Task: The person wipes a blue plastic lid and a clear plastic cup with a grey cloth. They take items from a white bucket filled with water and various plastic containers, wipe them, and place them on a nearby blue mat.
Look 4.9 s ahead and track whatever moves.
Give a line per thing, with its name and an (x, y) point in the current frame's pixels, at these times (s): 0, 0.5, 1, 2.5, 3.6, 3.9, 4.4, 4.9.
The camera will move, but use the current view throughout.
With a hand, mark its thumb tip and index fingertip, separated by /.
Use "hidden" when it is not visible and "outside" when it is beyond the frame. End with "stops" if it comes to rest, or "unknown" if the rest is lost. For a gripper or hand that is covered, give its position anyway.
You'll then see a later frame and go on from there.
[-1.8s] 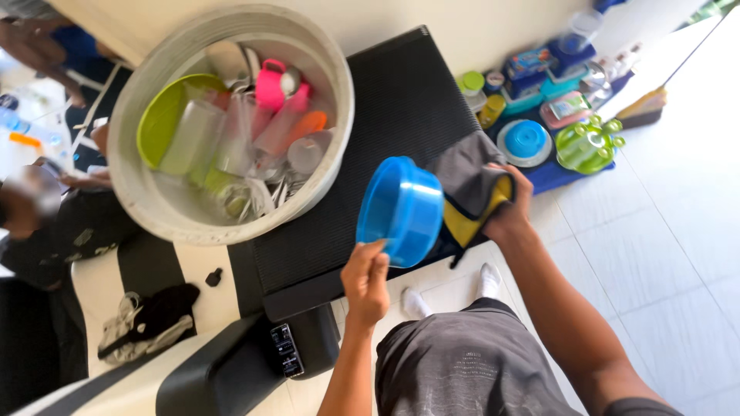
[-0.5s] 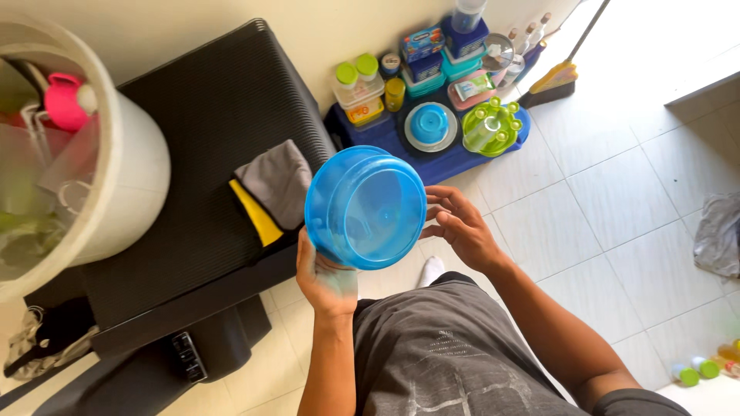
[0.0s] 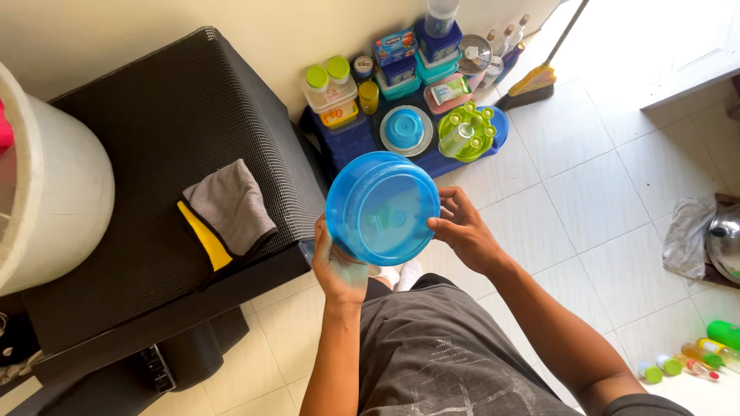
blue plastic bowl-shaped lid: (383, 209) (394, 167) (429, 123) (403, 108) (380, 117) stops
left hand: (324, 226)/(332, 211) (334, 187)/(343, 176) (342, 185)/(348, 181) (383, 192)/(387, 194) (370, 209)/(373, 204) (365, 231)/(370, 225) (258, 264)/(264, 255) (281, 248)/(253, 216)
right hand: (430, 220)/(430, 197) (431, 181)/(437, 171) (447, 135)/(456, 137) (414, 116)/(425, 117) (398, 198)/(393, 193) (400, 193)/(392, 189) (317, 220)/(313, 215) (293, 213)/(288, 209)

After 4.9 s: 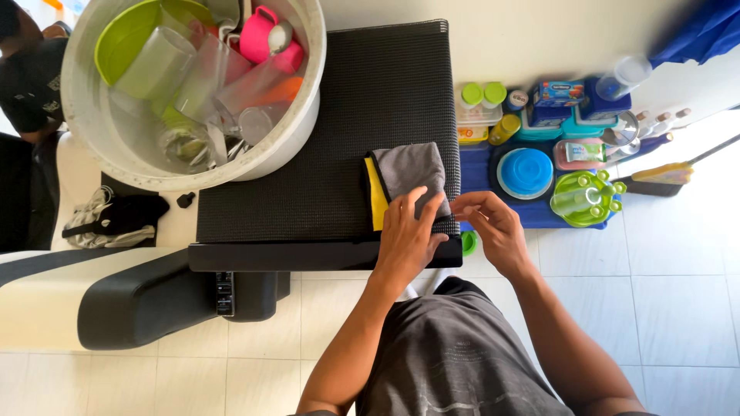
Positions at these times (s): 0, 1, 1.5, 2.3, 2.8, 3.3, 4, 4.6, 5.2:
grey and yellow cloth: (407, 179) (394, 177) (397, 169) (396, 186) (403, 187) (406, 189) (413, 188) (361, 185) (362, 190)
left hand: (443, 236)/(440, 196) (348, 178)/(362, 173) (309, 181)/(305, 173) (324, 184)/(319, 168) (327, 171)/(320, 168) (337, 161)/(323, 154) (434, 215)/(416, 162) (330, 181)/(344, 171) (332, 202)/(312, 171)
right hand: (467, 208)/(459, 203) (429, 181)/(426, 163) (448, 163)/(443, 141) (450, 147)/(448, 133) (470, 150)/(473, 148) (467, 150)/(477, 152) (483, 156)/(480, 161) (366, 166)/(369, 162) (357, 211)/(363, 170)

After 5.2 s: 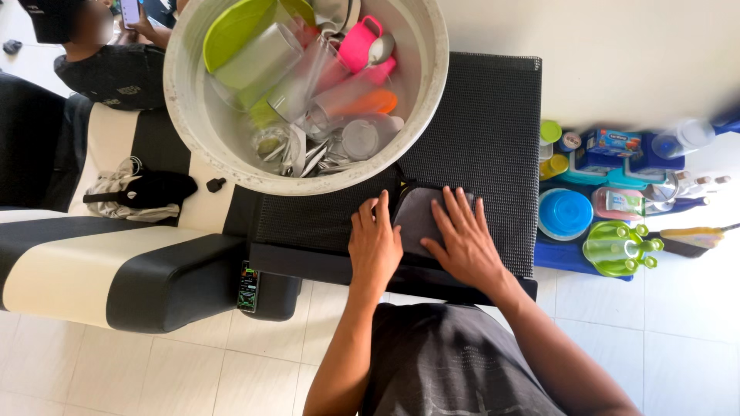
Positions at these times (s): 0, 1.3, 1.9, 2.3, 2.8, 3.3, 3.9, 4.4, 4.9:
grey and yellow cloth: (428, 220) (429, 225) (429, 225) (429, 225) (429, 225) (429, 225) (432, 232) (491, 176) (550, 214)
tall clear plastic cup: (258, 65) (258, 65) (258, 65) (264, 72) (254, 68) (198, 90) (305, 251) (365, 234) (426, 192)
left hand: (398, 226)/(385, 193) (307, 238)/(308, 182) (281, 79)/(257, 22) (274, 101)/(249, 31) (267, 92)/(239, 5) (221, 138)/(108, 48) (296, 281)/(250, 215) (350, 262)/(308, 199) (410, 211)/(358, 162)
right hand: (424, 241)/(437, 201) (416, 243)/(431, 203) (430, 232)/(438, 198) (431, 240)/(439, 206) (433, 238)/(439, 207) (432, 236)/(437, 207) (424, 222)/(426, 183) (509, 200)/(505, 169) (513, 258)/(537, 224)

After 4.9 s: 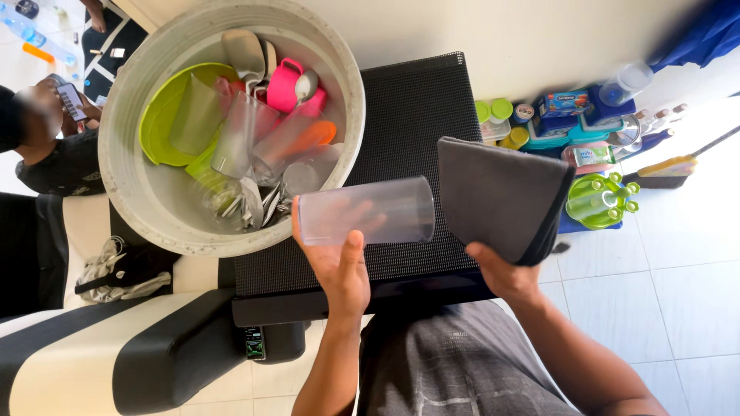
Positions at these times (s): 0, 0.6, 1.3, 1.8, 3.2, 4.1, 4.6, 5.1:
grey and yellow cloth: (503, 199) (468, 248) (440, 270) (434, 285) (414, 283) (414, 278) (423, 259) (429, 299)
tall clear plastic cup: (367, 213) (373, 228) (379, 248) (390, 259) (374, 261) (371, 258) (390, 235) (372, 277)
left hand: (354, 235)/(301, 197) (361, 248)/(306, 194) (361, 248)/(328, 194) (391, 254)/(352, 194) (380, 238)/(341, 203) (374, 229)/(338, 202) (341, 235)/(361, 200) (357, 274)/(362, 218)
right hand: (475, 251)/(491, 213) (529, 260)/(458, 218) (423, 324)/(442, 258) (419, 302)/(395, 259) (424, 305)/(383, 263) (413, 304)/(379, 256) (411, 288)/(400, 239) (434, 318)/(404, 274)

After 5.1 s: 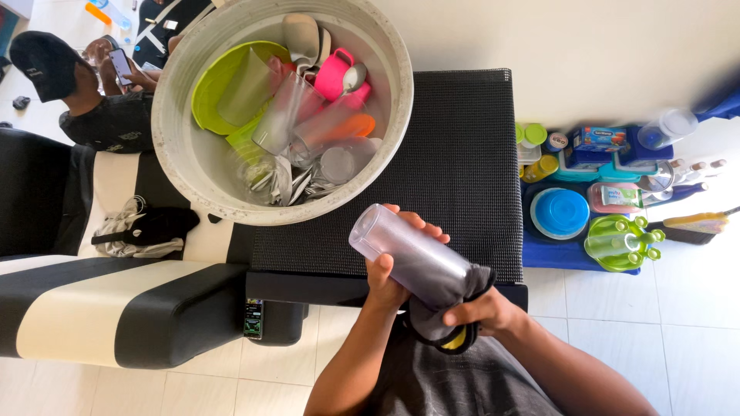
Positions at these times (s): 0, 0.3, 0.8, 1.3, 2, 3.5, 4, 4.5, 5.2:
grey and yellow cloth: (446, 300) (434, 298) (404, 302) (384, 291) (395, 285) (391, 284) (392, 282) (392, 278) (390, 273)
tall clear plastic cup: (413, 255) (400, 254) (373, 269) (370, 255) (368, 250) (367, 253) (368, 256) (370, 247) (371, 244)
left hand: (388, 259)/(396, 207) (378, 253)/(387, 207) (354, 262)/(376, 237) (342, 263)/(358, 230) (333, 252)/(349, 228) (340, 276)/(330, 239) (344, 281)/(327, 242) (350, 262)/(329, 231) (350, 260)/(331, 231)
right hand: (451, 317)/(425, 272) (427, 328)/(414, 265) (394, 310)/(377, 281) (375, 293)/(363, 269) (383, 292)/(364, 270) (390, 299)/(365, 269) (390, 298)/(366, 273) (391, 295)/(366, 266) (389, 292)/(367, 258)

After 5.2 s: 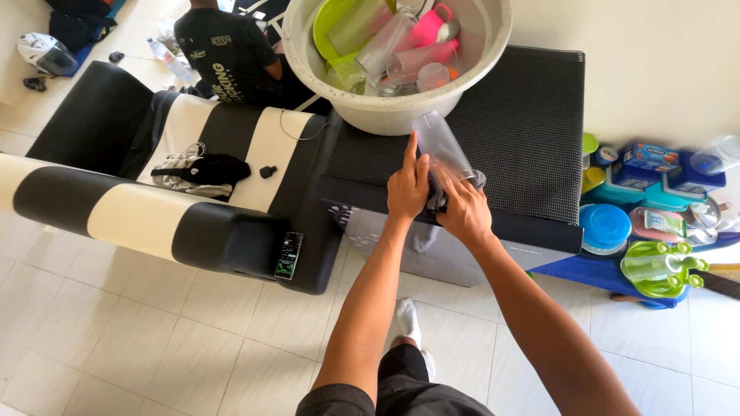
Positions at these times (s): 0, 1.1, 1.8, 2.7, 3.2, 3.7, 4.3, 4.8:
grey and yellow cloth: (451, 187) (454, 185) (457, 194) (422, 207) (429, 210) (427, 229) (429, 216) (430, 217)
tall clear plastic cup: (443, 151) (449, 149) (445, 158) (413, 176) (414, 178) stops
left hand: (424, 157)/(411, 132) (428, 164)/(418, 139) (403, 164)/(380, 137) (390, 166)/(386, 151) (396, 164)/(390, 150) (394, 164)/(390, 147) (397, 164)/(391, 147) (410, 165)/(397, 148)
right hand: (444, 212)/(437, 165) (440, 189)/(445, 159) (450, 194)/(455, 181) (417, 225)/(410, 184) (429, 232)/(406, 184) (420, 230)/(419, 208) (431, 234)/(405, 184) (420, 226)/(414, 191)

